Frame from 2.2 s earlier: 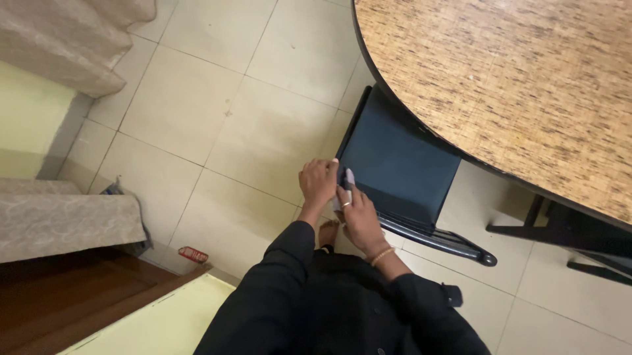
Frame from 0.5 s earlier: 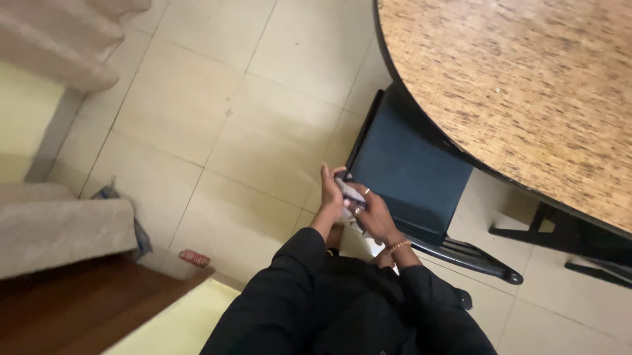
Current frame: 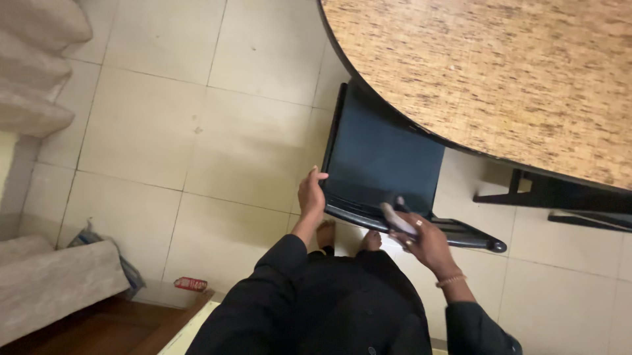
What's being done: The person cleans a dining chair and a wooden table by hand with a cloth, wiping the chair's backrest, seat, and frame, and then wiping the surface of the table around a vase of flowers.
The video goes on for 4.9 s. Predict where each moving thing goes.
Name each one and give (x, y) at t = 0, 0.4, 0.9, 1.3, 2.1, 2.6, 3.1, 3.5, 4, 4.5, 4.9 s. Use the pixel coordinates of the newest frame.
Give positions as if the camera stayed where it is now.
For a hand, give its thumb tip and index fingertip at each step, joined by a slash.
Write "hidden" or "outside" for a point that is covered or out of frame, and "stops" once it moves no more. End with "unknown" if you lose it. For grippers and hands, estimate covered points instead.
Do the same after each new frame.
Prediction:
grey and black patterned cloth: (399, 220) (447, 229) (491, 236) (486, 233) (476, 223) (488, 228) (478, 234) (474, 230) (480, 235) (496, 234) (484, 226)
black slat-back dining chair: (380, 177) (397, 181) (405, 185) (402, 187) (419, 190) (425, 189) (418, 189) (417, 191) (421, 190) (432, 188) (434, 184)
left hand: (314, 168)/(327, 176) (322, 170)/(322, 175) (430, 233)/(419, 225) (459, 245)/(458, 225) (508, 253)/(503, 222) (516, 244)/(498, 226) (514, 246)/(496, 228) (511, 244)/(496, 227) (515, 242)/(496, 224) (497, 221)/(485, 228) (428, 192)/(425, 206)
right hand: (392, 237)/(397, 214) (439, 245)/(452, 227) (522, 231)/(516, 227) (500, 234)/(489, 228) (469, 229)/(466, 218) (487, 219)/(474, 213) (470, 225)/(464, 218) (462, 216)/(456, 214) (466, 223)/(463, 217) (474, 219)/(470, 218) (474, 224)/(470, 227)

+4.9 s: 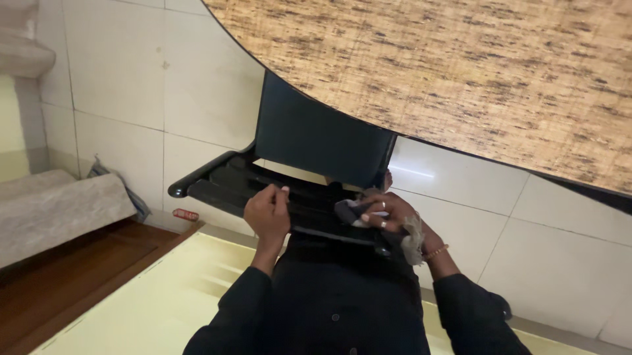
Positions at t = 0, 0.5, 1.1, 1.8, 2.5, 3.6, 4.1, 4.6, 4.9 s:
grey and black patterned cloth: (380, 222) (361, 215) (376, 221) (366, 218) (263, 193) (271, 190) (216, 169) (231, 166) (250, 167)
black slat-back dining chair: (314, 170) (304, 170) (300, 173) (292, 168) (266, 153) (253, 137) (251, 143) (262, 141) (264, 139)
left hand: (287, 186)/(280, 203) (284, 185)/(280, 201) (283, 185)/(280, 199) (278, 185)/(272, 201) (213, 167)/(216, 180) (208, 166)/(213, 178) stops
right hand: (366, 219)/(365, 220) (341, 221)/(337, 214) (363, 225)/(358, 215) (355, 223)/(350, 210) (274, 208)/(270, 204) (240, 187)/(242, 186) (221, 175)/(218, 174) (231, 163)/(236, 165) (246, 166)/(255, 170)

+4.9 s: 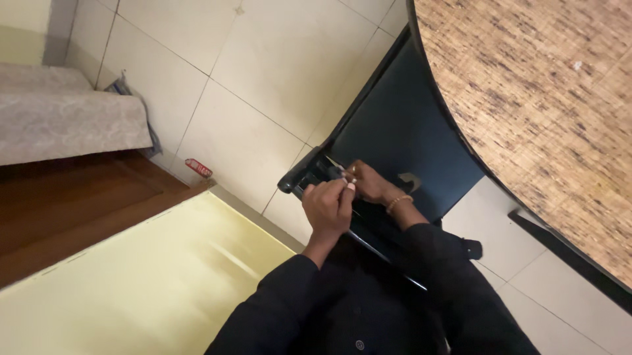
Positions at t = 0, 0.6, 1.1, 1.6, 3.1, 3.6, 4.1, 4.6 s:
grey and black patterned cloth: (346, 176) (415, 233) (457, 253) (429, 237) (422, 235) (394, 224) (446, 241) (468, 255)
black slat-back dining chair: (393, 165) (402, 188) (401, 194) (401, 195) (405, 204) (404, 204) (390, 194) (394, 191)
left hand: (350, 184)/(347, 193) (353, 183)/(348, 195) (353, 182)/(349, 195) (352, 185)/(350, 195) (351, 186)/(345, 198) (350, 186)/(344, 196) (363, 203)/(349, 198) (329, 166)/(322, 150)
right hand: (344, 175)/(347, 179) (413, 227)/(410, 224) (449, 245)/(448, 246) (439, 240)/(424, 227) (430, 242)/(423, 228) (404, 235)/(384, 218) (455, 247)/(456, 235) (465, 254)/(454, 257)

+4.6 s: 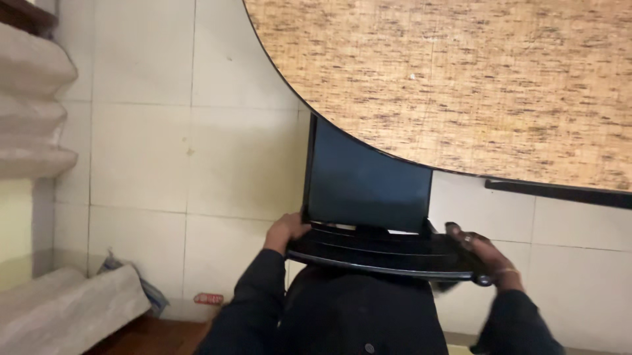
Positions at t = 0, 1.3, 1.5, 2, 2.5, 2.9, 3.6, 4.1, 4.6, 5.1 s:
grey and black patterned cloth: (456, 235) (444, 216) (419, 214) (386, 213) (387, 209) (381, 199) (379, 185) (381, 182) (378, 178) (434, 192)
black slat-back dining chair: (370, 217) (368, 226) (370, 225) (363, 214) (362, 207) (360, 194) (352, 185) (353, 180) (354, 178) (386, 179)
left hand: (310, 225)/(300, 217) (309, 215)/(298, 213) (347, 234)/(344, 228) (362, 239)/(349, 241) (365, 236)/(353, 236) (370, 222)/(356, 221) (374, 196)/(361, 198) (380, 185)/(365, 189) (379, 181)/(363, 187) (381, 175)/(373, 179)
right hand: (452, 234)/(449, 243) (434, 223)/(444, 222) (418, 225)/(420, 215) (363, 224)/(369, 220) (365, 227)/(382, 220) (373, 215)/(383, 205) (378, 199)/(386, 187) (388, 198)/(392, 182) (379, 194)/(382, 175) (420, 210)/(425, 197)

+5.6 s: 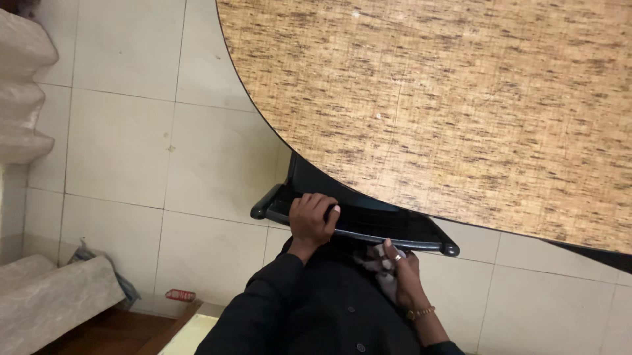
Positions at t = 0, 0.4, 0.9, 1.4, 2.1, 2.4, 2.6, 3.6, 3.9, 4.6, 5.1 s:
grey and black patterned cloth: (381, 266) (384, 262) (389, 257) (388, 256) (373, 161) (349, 136) (371, 131) (379, 130) (390, 143) (320, 95) (330, 90)
black slat-back dining chair: (354, 214) (356, 214) (360, 210) (361, 210) (330, 199) stops
left hand: (337, 206)/(334, 202) (339, 203)/(336, 203) (343, 200)/(340, 200) (342, 196)/(338, 197) (315, 161)/(319, 132) (314, 141)/(321, 107) (318, 142)/(323, 106) (311, 137)/(311, 106) (286, 101)/(289, 63) (283, 97)/(290, 55) (280, 95)/(287, 54)
right hand: (386, 241)/(379, 250) (390, 236)/(383, 243) (392, 232)/(389, 239) (394, 231)/(388, 240) (365, 159)/(405, 138) (332, 163)/(348, 136) (352, 147)/(373, 130) (356, 150)/(373, 141) (362, 146)/(381, 147) (297, 116)/(315, 102) (306, 108)/(324, 98)

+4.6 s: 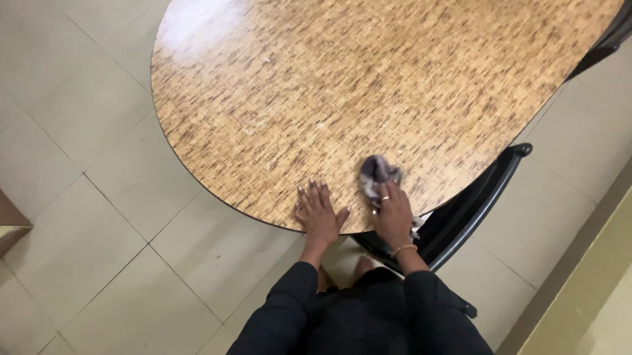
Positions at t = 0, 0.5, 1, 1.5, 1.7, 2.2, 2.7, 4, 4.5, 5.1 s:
grey and black patterned cloth: (378, 177) (377, 170) (363, 178) (354, 167) (322, 177) (303, 170) (313, 149) (278, 148) (278, 155) (317, 173)
left hand: (349, 208)/(322, 183) (347, 209)/(320, 185) (345, 209)/(322, 185) (307, 201)/(296, 172) (292, 195)/(274, 162) (266, 176)/(259, 152) (277, 174)/(261, 138) (246, 140)/(250, 111) stops
right hand: (380, 205)/(382, 184) (376, 195)/(380, 177) (358, 207)/(362, 186) (346, 192)/(354, 174) (324, 203)/(328, 184) (306, 198)/(307, 174) (313, 177)/(313, 156) (273, 177)/(275, 153) (263, 179)/(277, 159) (287, 196)/(297, 174)

